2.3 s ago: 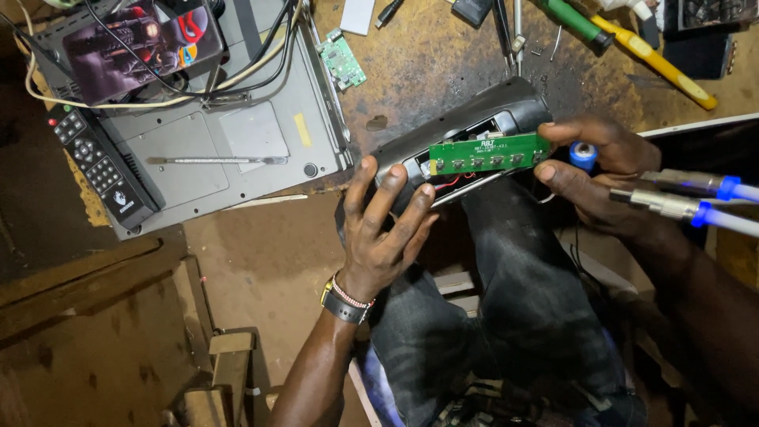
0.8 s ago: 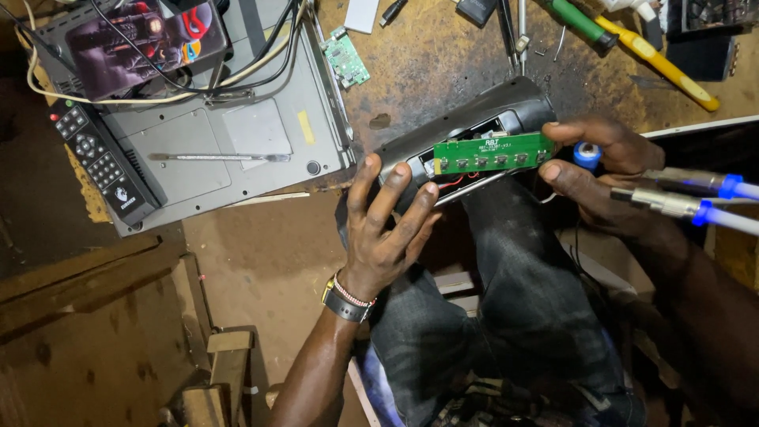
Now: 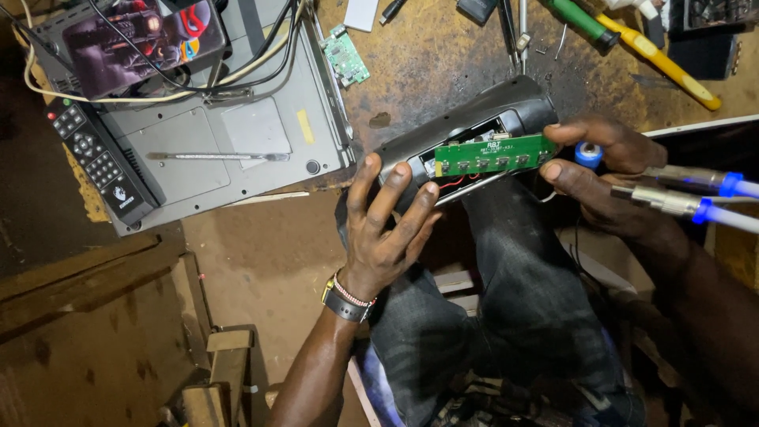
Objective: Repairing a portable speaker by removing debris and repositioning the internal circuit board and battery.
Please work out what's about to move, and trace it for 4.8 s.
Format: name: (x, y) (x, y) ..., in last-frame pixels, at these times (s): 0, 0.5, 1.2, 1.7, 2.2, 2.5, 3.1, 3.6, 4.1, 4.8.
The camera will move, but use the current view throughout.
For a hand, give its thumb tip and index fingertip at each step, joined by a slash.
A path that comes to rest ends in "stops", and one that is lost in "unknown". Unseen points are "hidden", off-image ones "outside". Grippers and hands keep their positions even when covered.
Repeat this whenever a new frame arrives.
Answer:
long green circuit board: (495, 155) (495, 155) (495, 154) (495, 152) (498, 167) (498, 167) (493, 176) (507, 200) (501, 201) (492, 198)
blue cylindrical battery: (588, 154) (588, 154) (589, 154) (589, 153) (590, 154) (591, 159) (587, 168) hidden hidden (575, 175)
left hand: (434, 204)/(431, 189) (435, 205)/(432, 190) (435, 208)/(411, 190) (436, 210)/(421, 187) (436, 198)/(437, 196) (437, 198)/(436, 197) (434, 202)/(433, 205) (439, 202)/(438, 200) (435, 212)/(427, 201) (436, 213)/(419, 200)
right hand: (547, 165)/(553, 133) (548, 166)/(555, 132) (548, 166)/(555, 132) (549, 165)/(557, 130) (550, 165)/(560, 125) (551, 167)/(555, 134) (547, 173)/(550, 156) (563, 182)/(559, 181) (563, 167)/(558, 172) (549, 177)/(555, 159)

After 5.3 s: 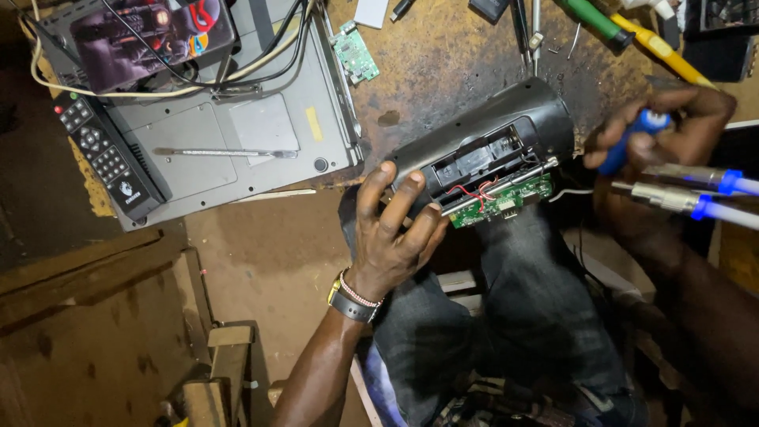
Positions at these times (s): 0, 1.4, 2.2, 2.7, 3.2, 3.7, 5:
dark gray portable speaker: (477, 149) (479, 161) (481, 162) (479, 163) (473, 163) (476, 166) (485, 164)
long green circuit board: (502, 200) (502, 211) (502, 210) (499, 209) (499, 211) (479, 226) hidden
blue cylindrical battery: (633, 140) (569, 86) (543, 89) (491, 59) stops
left hand: (443, 208)/(434, 210) (437, 216)/(435, 218) (439, 215)/(433, 218) (439, 215)/(431, 218) (448, 219)/(427, 209) (452, 227)/(412, 182) (458, 223)/(427, 190)
right hand: (628, 131)/(664, 105) (576, 101)/(590, 74) (566, 100)/(586, 88) (569, 108)/(552, 89) (571, 187)/(560, 137) (498, 237)/(497, 197) (473, 232)/(474, 218)

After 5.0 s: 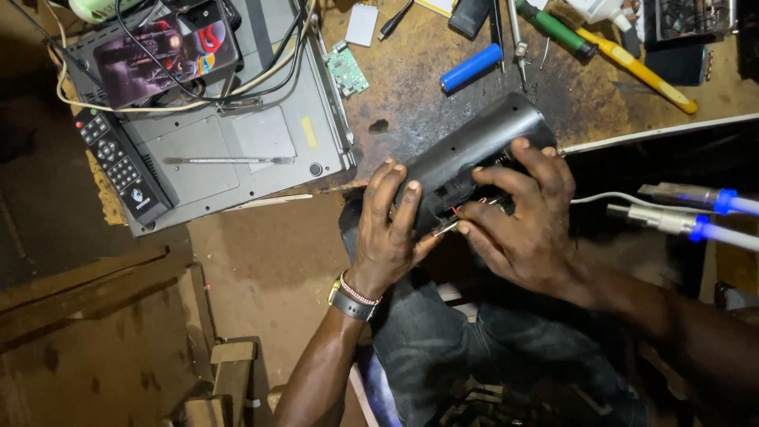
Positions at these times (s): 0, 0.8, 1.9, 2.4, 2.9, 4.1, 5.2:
small metal battery contact plate: hidden (444, 204) (443, 202) (443, 201) (445, 198) (444, 199) (478, 197)
right hand: (461, 225)/(462, 213) (460, 219)/(467, 210) (448, 207)/(449, 202) (442, 212)/(445, 198) (454, 202)/(447, 197) (441, 216)/(460, 193) (489, 199)/(488, 193)

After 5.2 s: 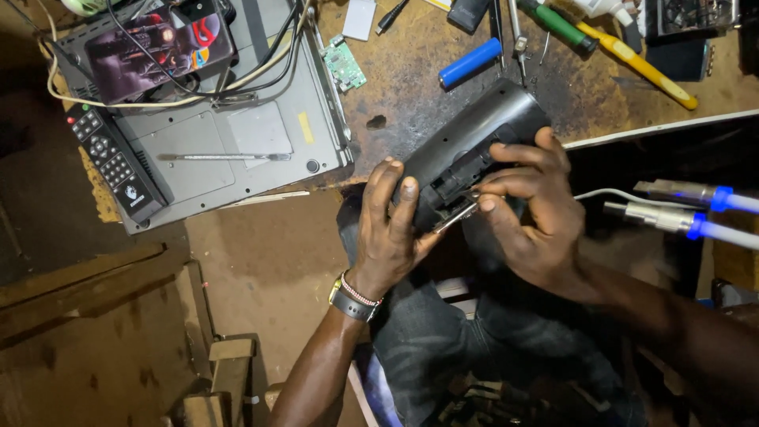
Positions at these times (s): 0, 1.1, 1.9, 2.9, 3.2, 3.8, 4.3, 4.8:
small metal battery contact plate: (474, 195) (526, 189) (521, 176) (516, 172) (515, 171) (515, 173) (517, 174) (520, 179)
right hand: (485, 197)/(485, 190) (530, 194)/(545, 181) (525, 180)/(548, 166) (521, 181)/(535, 160) (520, 182)/(535, 161) (519, 183)/(535, 164) (519, 185)/(533, 166) (525, 191)/(540, 169)

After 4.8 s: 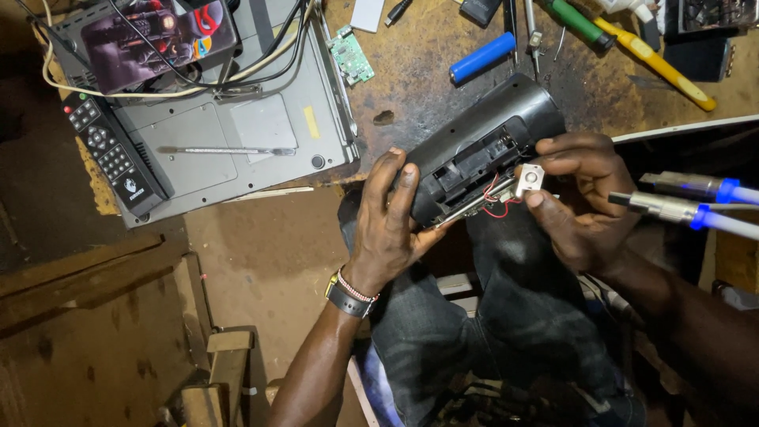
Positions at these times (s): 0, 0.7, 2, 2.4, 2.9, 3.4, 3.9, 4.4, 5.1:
long green circuit board: (490, 203) (490, 202) (484, 209) (465, 220) (459, 222) hidden hidden hidden hidden
small metal battery contact plate: (530, 179) (527, 181) (512, 197) (478, 199) (445, 188) (441, 195) (443, 196) hidden hidden
right hand: (535, 191)/(551, 170) (532, 194)/(544, 171) (511, 210)/(532, 197) (478, 213)/(489, 191) (452, 196)/(449, 182) (447, 199)/(439, 188) (448, 207)/(447, 199) (452, 205)/(456, 190) (465, 214)/(457, 206)

